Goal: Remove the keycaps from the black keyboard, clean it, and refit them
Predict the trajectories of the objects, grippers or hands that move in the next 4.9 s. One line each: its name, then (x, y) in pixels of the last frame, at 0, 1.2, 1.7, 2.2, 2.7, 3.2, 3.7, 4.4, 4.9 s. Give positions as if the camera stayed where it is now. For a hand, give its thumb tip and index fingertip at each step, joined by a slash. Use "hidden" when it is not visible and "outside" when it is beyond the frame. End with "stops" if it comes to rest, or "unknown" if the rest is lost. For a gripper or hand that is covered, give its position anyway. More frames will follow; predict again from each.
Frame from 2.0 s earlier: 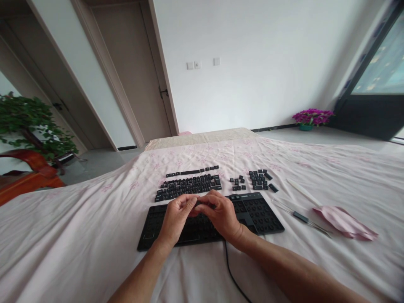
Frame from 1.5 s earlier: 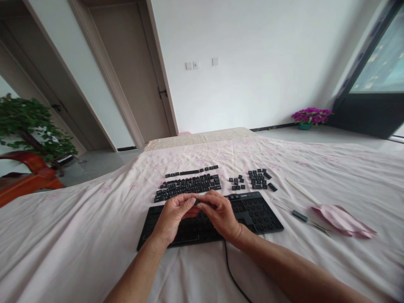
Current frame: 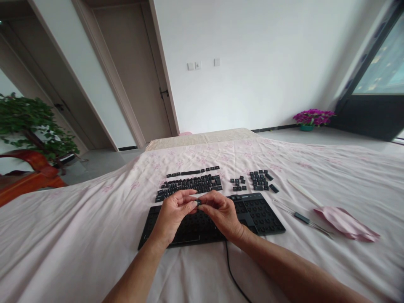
small black keycap: (198, 203) (201, 201) (240, 201) (234, 202) (234, 203) (235, 200) (238, 198) (238, 198) hidden
small black keycap: (242, 178) (242, 178) (242, 178) (242, 178) (242, 178) (242, 178) (242, 178) (241, 178) (207, 202)
left hand: (197, 202)/(196, 192) (198, 201)/(196, 196) (194, 209)/(198, 204) (194, 210)/(198, 205) (194, 210)/(199, 205) (194, 210)/(199, 205) (194, 210)/(200, 206) (194, 209)/(200, 205) (198, 201)/(201, 202)
right hand: (200, 206)/(201, 203) (205, 200)/(201, 196) (243, 202)/(240, 200) (238, 205)/(234, 203) (237, 206)/(235, 207) (243, 211)/(236, 211) (246, 196)/(239, 197) (244, 177)/(243, 177) (209, 199)/(208, 200)

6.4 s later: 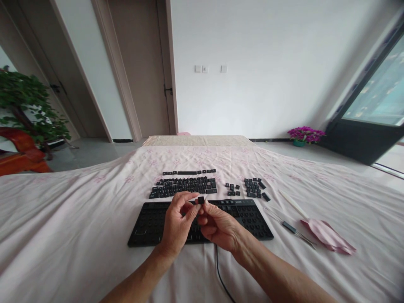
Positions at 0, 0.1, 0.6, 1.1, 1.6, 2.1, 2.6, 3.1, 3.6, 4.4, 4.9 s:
small black keycap: (201, 199) (201, 201) (202, 206) (240, 198) (235, 208) stops
left hand: (198, 204)/(198, 197) (198, 205)/(199, 198) (196, 208)/(201, 203) (189, 207)/(193, 201) (190, 209)/(193, 206) stops
right hand: (204, 204)/(203, 208) (204, 204)/(203, 210) (205, 212)/(202, 210) (240, 201)/(239, 197) (239, 210)/(235, 206) (237, 209)/(233, 206) (238, 210)/(233, 207) (237, 209)/(234, 208) (237, 209)/(234, 208) (237, 209)/(233, 206) (244, 218)/(232, 210)

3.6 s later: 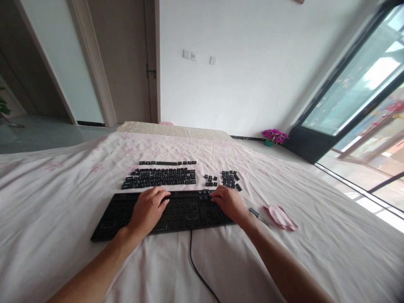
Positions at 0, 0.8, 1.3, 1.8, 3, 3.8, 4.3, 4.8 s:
small black keycap: (206, 177) (206, 177) (206, 177) (206, 177) (205, 176) (201, 201) stops
right hand: (213, 198)/(210, 197) (213, 198)/(210, 196) (218, 206)/(209, 199) (219, 191)/(211, 190) (206, 175)/(205, 176) (204, 202)/(201, 202) (203, 202)/(201, 203) (202, 201)/(203, 208)

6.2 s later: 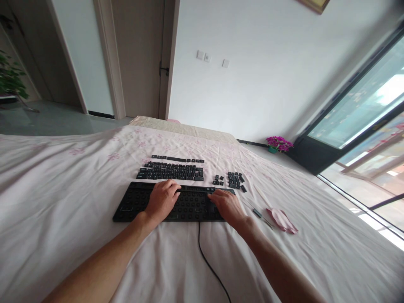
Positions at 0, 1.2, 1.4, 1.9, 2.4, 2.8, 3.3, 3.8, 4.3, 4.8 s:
small black keycap: (217, 177) (217, 177) (217, 177) (217, 177) (217, 177) (217, 177) (217, 175) (217, 175) (216, 191) (214, 196)
right hand: (212, 197)/(212, 203) (213, 198)/(211, 203) (214, 199)/(212, 204) (215, 205)/(207, 199) (227, 192)/(217, 186) (226, 176)/(219, 176) (219, 175)/(218, 176) (218, 175)/(217, 175) (217, 190)/(214, 189) (215, 198)/(215, 200)

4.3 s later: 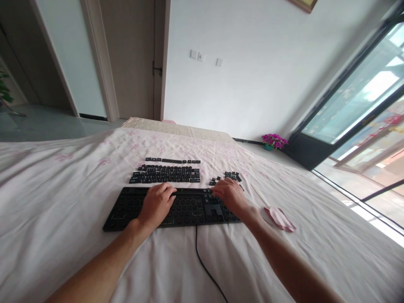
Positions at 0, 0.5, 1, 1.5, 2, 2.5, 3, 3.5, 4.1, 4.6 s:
right hand: (213, 192)/(211, 190) (212, 200)/(211, 202) (215, 204)/(211, 201) (215, 203)/(210, 201) (217, 209)/(210, 201) (223, 208)/(209, 201) (225, 194)/(217, 191) (224, 177)/(221, 178) stops

